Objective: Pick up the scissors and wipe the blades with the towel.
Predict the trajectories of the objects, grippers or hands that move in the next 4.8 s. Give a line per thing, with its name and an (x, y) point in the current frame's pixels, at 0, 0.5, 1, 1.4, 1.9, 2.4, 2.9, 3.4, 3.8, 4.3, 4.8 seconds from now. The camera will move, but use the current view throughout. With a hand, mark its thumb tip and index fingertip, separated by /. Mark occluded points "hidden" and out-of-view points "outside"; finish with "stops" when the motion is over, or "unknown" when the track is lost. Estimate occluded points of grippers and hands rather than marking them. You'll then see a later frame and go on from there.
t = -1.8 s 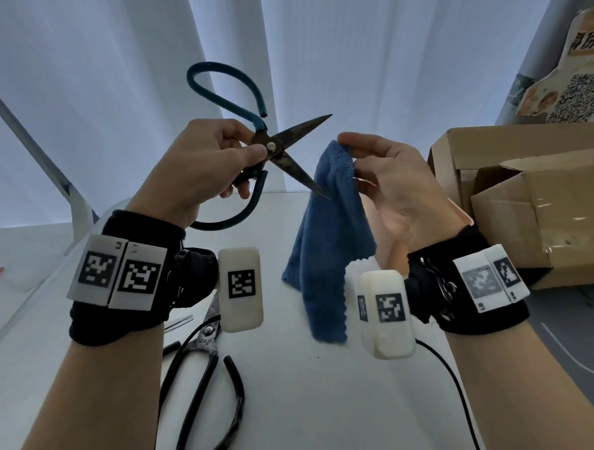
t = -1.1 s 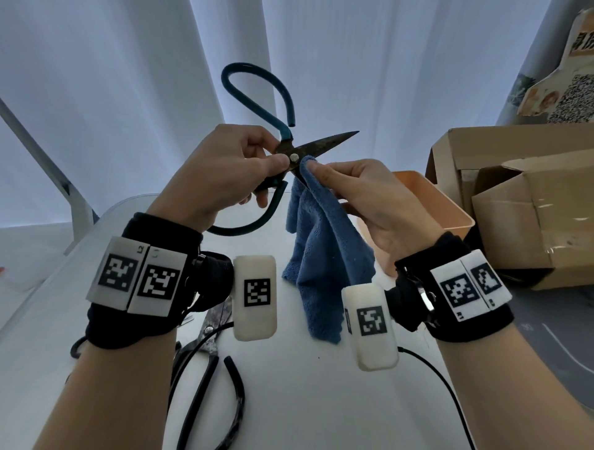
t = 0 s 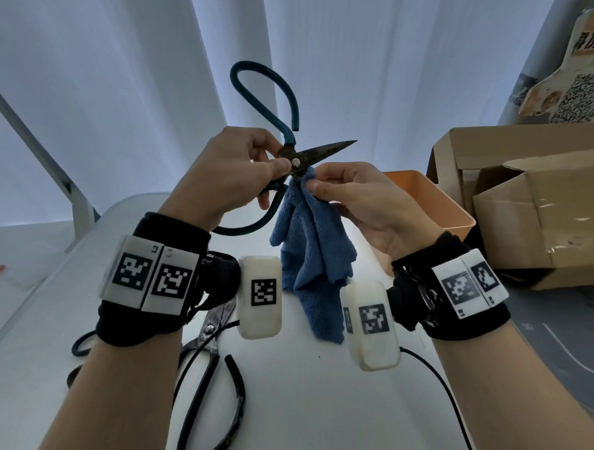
teal-handled scissors: (294, 161) (290, 156) (290, 158) (286, 155) (284, 152) (287, 152) (287, 154) (290, 154) (282, 151) stops
blue towel: (314, 249) (319, 248) (313, 250) (313, 251) (314, 250) (316, 250) (314, 250) (316, 251) (326, 244) (317, 241) (316, 247)
left hand: (290, 159)/(291, 159) (283, 154)/(286, 156) (285, 156)/(287, 157) (281, 154)/(285, 155) (279, 151)/(283, 154) (282, 151)/(284, 153) (281, 152)/(285, 154) (283, 152)/(288, 155) (274, 150)/(278, 153) (273, 151)/(277, 153) (278, 152)/(282, 154)
right hand: (304, 185)/(300, 187) (300, 179)/(311, 190) (303, 189)/(299, 193) (304, 189)/(305, 192) (300, 186)/(311, 192) (300, 184)/(311, 189) (304, 186)/(308, 187) (301, 182)/(312, 190) (340, 162)/(339, 160) (312, 165)/(302, 175) (308, 189)/(316, 172)

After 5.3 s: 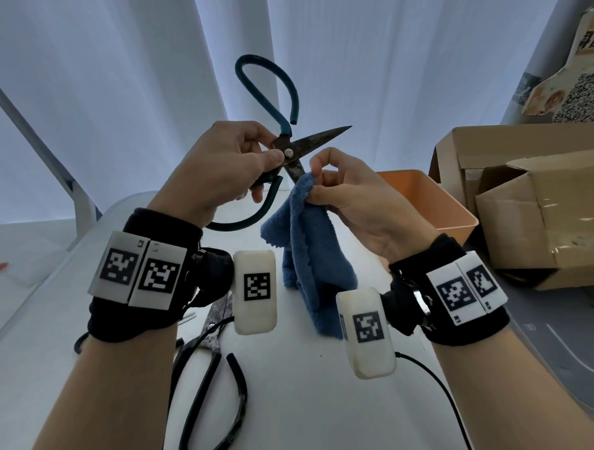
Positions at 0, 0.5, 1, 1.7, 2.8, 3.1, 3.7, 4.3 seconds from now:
teal-handled scissors: (287, 152) (286, 150) (282, 147) (281, 147) (266, 139) (262, 141) (284, 149) (283, 149)
left hand: (281, 150)/(285, 150) (280, 149)/(283, 150) (276, 147)/(281, 147) (276, 146)/(281, 146) (262, 139)/(265, 139) (255, 137)/(259, 137) (277, 148)/(282, 150) (275, 146)/(281, 147)
right hand: (305, 196)/(311, 179) (308, 198)/(312, 179) (306, 200)/(314, 181) (307, 204)/(313, 184) (304, 205)/(313, 191) (341, 189)/(325, 168) (302, 174)/(315, 164) (306, 196)/(312, 175)

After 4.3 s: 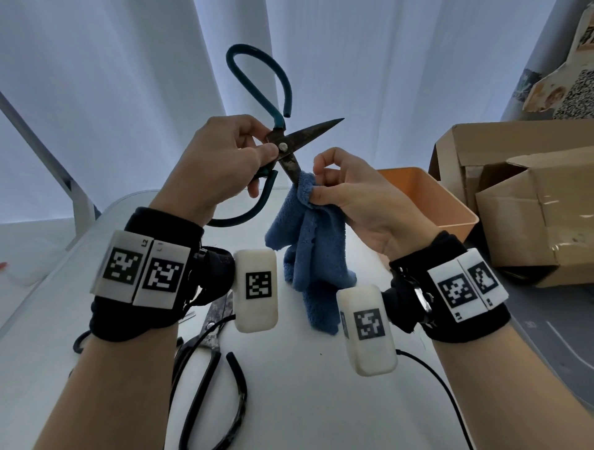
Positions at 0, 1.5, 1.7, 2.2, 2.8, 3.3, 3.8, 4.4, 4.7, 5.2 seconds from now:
teal-handled scissors: (281, 147) (297, 156) (298, 159) (298, 157) (290, 157) (283, 152) (276, 146) (268, 143) (270, 146) (255, 138)
left hand: (273, 144)/(279, 144) (289, 153)/(294, 155) (293, 157)/(296, 156) (291, 154)/(295, 153) (283, 153)/(287, 153) (276, 149)/(281, 150) (268, 146)/(274, 145) (260, 142)/(266, 141) (263, 145)/(267, 147) (248, 135)/(252, 135)
right hand: (305, 194)/(311, 173) (303, 169)/(294, 183) (310, 181)/(294, 183) (305, 183)/(294, 184) (304, 195)/(288, 187) (304, 204)/(287, 190) (300, 196)/(291, 195) (296, 199)/(296, 205) (306, 195)/(304, 196) (308, 185)/(329, 195)

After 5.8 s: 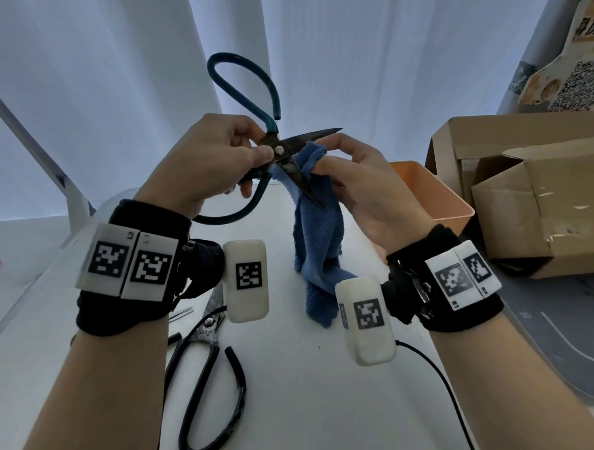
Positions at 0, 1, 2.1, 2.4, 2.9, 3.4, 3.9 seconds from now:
teal-handled scissors: (278, 149) (249, 128) (246, 135) (266, 142) (288, 159) (279, 141) (301, 126)
blue towel: (318, 230) (321, 240) (318, 237) (326, 264) stops
left hand: (271, 148)/(275, 151) (240, 128)/(247, 128) (239, 131)/(243, 130) (260, 137)/(264, 133) (293, 161)/(289, 153) (272, 150)/(256, 138) (292, 137)/(294, 168)
right hand: (313, 168)/(308, 155) (307, 182)/(297, 189) (323, 174)/(315, 165) (348, 144)/(346, 139) (361, 94)/(320, 119) (324, 161)/(308, 148) (344, 140)/(331, 129)

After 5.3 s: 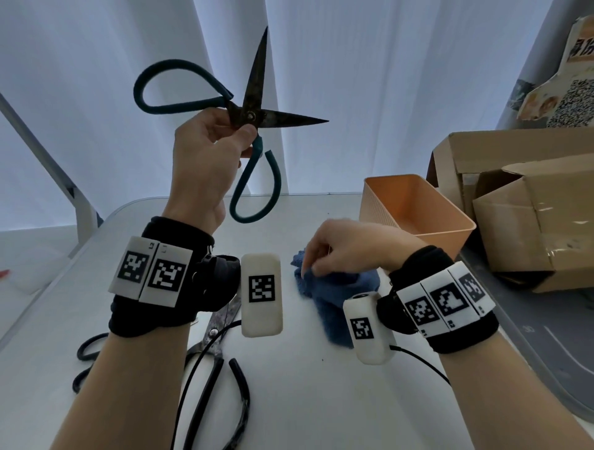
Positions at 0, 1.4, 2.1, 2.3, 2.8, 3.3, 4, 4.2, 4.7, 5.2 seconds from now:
teal-handled scissors: (250, 117) (267, 138) (228, 121) (221, 120) (225, 123) (236, 125) (282, 153) (289, 158) (301, 164) (303, 162)
blue towel: (336, 289) (332, 251) (329, 254) (329, 254) (328, 265) (326, 246) (316, 208) (311, 215) (313, 224) (314, 223)
left hand: (251, 124)/(251, 117) (263, 140)/(269, 138) (225, 125)/(231, 121) (220, 123)/(226, 120) (222, 125)/(229, 120) (233, 129)/(240, 125) (277, 159)/(284, 157) (284, 162)/(289, 161) (294, 167)/(301, 162) (296, 166)/(305, 162)
right hand: (314, 269)/(303, 275) (336, 201)/(323, 180) (342, 181)/(337, 186) (339, 185)/(335, 189) (324, 242)/(329, 227) (330, 186)/(336, 193) (337, 154)/(337, 169) (321, 173)/(314, 167) (308, 185)/(304, 189) (308, 178)/(313, 189)

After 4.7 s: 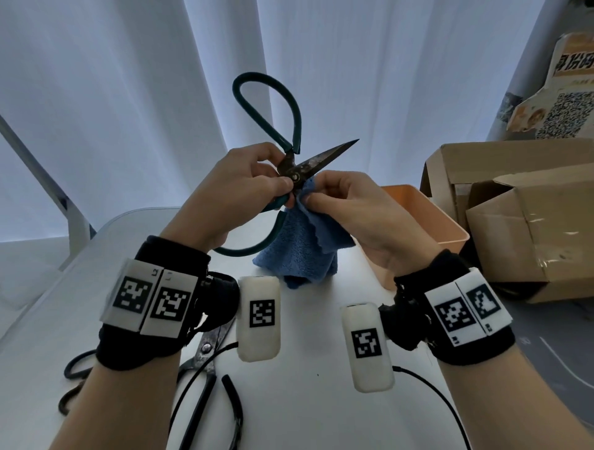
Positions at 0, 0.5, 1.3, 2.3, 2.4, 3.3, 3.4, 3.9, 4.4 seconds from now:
right hand: (302, 197)/(298, 201) (301, 190)/(307, 201) (302, 192)/(309, 200) (308, 192)/(294, 198) (297, 195)/(303, 211) (304, 200)/(306, 203) (301, 199)/(312, 207) (295, 203)/(298, 209) (299, 203)/(297, 207)

